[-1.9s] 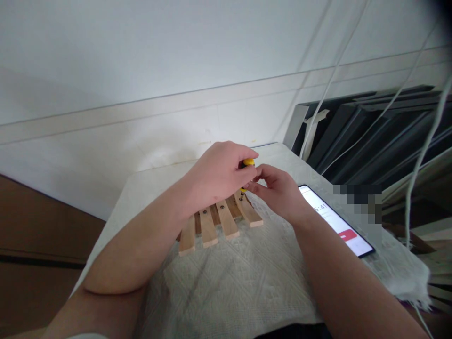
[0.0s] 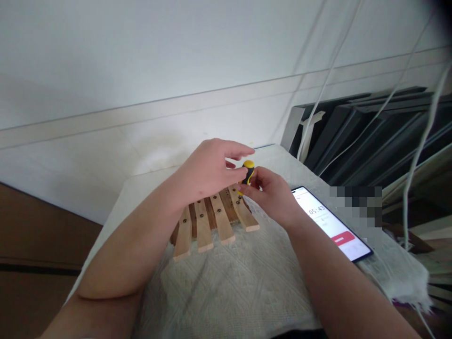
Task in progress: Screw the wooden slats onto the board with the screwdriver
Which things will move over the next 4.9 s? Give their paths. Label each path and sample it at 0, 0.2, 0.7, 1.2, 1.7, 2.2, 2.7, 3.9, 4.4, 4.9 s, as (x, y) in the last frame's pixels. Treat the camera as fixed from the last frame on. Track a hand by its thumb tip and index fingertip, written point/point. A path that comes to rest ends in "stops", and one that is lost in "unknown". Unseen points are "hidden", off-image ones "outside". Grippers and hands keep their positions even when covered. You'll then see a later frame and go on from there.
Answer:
yellow and black screwdriver: (246, 175) (246, 178) (243, 179) (255, 173) (254, 182) (255, 184) (255, 183) (166, 195) (246, 154) (274, 169)
left hand: (247, 170)/(255, 160) (253, 172)/(246, 169) (250, 171)/(242, 174) (234, 171)/(242, 165) (233, 177)/(231, 182) (235, 180)/(234, 185) (234, 164)/(237, 137) (168, 250)/(171, 248) (191, 204)/(193, 198) (235, 191)/(238, 193)
right hand: (237, 185)/(246, 188) (233, 189)/(248, 187) (232, 191)/(247, 188) (248, 170)/(250, 181) (250, 173)/(246, 183) (251, 174)/(248, 184) (251, 172)/(250, 184) (148, 209)/(161, 201) (231, 156)/(232, 160) (274, 161)/(269, 169)

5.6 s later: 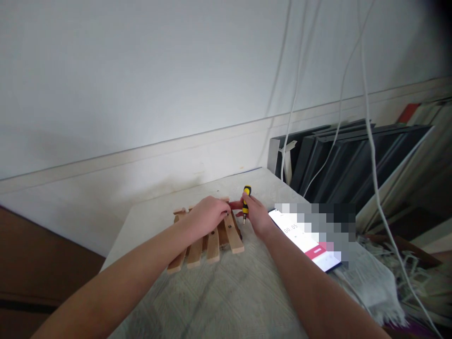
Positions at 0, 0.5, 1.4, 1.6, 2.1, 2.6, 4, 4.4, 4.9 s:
yellow and black screwdriver: (246, 202) (241, 201) (241, 204) (247, 202) (245, 194) (245, 195) (230, 189) (231, 187) (227, 188)
left hand: (225, 213)/(229, 218) (226, 213)/(227, 218) (226, 213)/(226, 218) (226, 214)/(225, 219) (225, 213)/(224, 218) (226, 213)/(225, 218) (227, 212)/(230, 216) (225, 215)/(226, 220) (219, 185)/(225, 173)
right hand: (242, 193)/(240, 202) (236, 198)/(236, 208) (233, 204)/(235, 214) (241, 193)/(240, 207) (239, 192)/(238, 199) (237, 193)/(237, 200) (221, 191)/(228, 200) (221, 189)/(227, 198) (219, 192)/(219, 195)

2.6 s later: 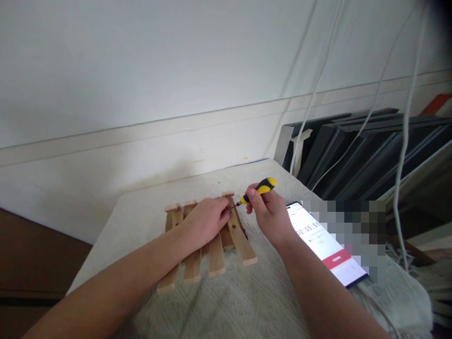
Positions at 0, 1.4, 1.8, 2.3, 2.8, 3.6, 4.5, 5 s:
yellow and black screwdriver: (256, 191) (238, 184) (239, 181) (234, 182) (232, 181) (237, 182) (231, 184) (223, 184)
left hand: (229, 211)/(228, 215) (230, 209)/(233, 213) (229, 213)/(229, 218) (226, 178)/(233, 163) (232, 185)/(235, 176) (221, 207)/(224, 221) (227, 184)/(233, 166) (225, 182)/(225, 171)
right hand: (247, 188)/(245, 197) (226, 185)/(233, 196) (226, 183)/(232, 193) (224, 186)/(223, 190) (223, 187)/(221, 190) (226, 185)/(227, 193) (224, 189)/(222, 187) (225, 197)/(221, 195)

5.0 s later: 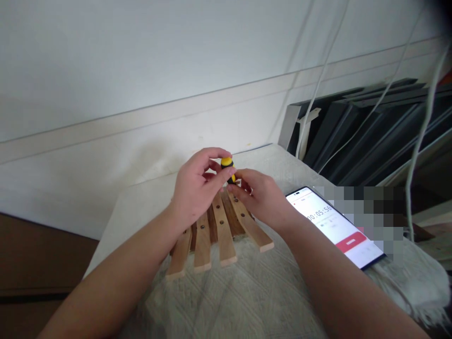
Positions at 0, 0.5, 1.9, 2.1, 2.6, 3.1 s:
left hand: (232, 170)/(231, 157) (236, 172)/(236, 158) (238, 174)/(239, 157) (237, 172)/(236, 159) (240, 176)/(238, 159) (235, 171)/(238, 157)

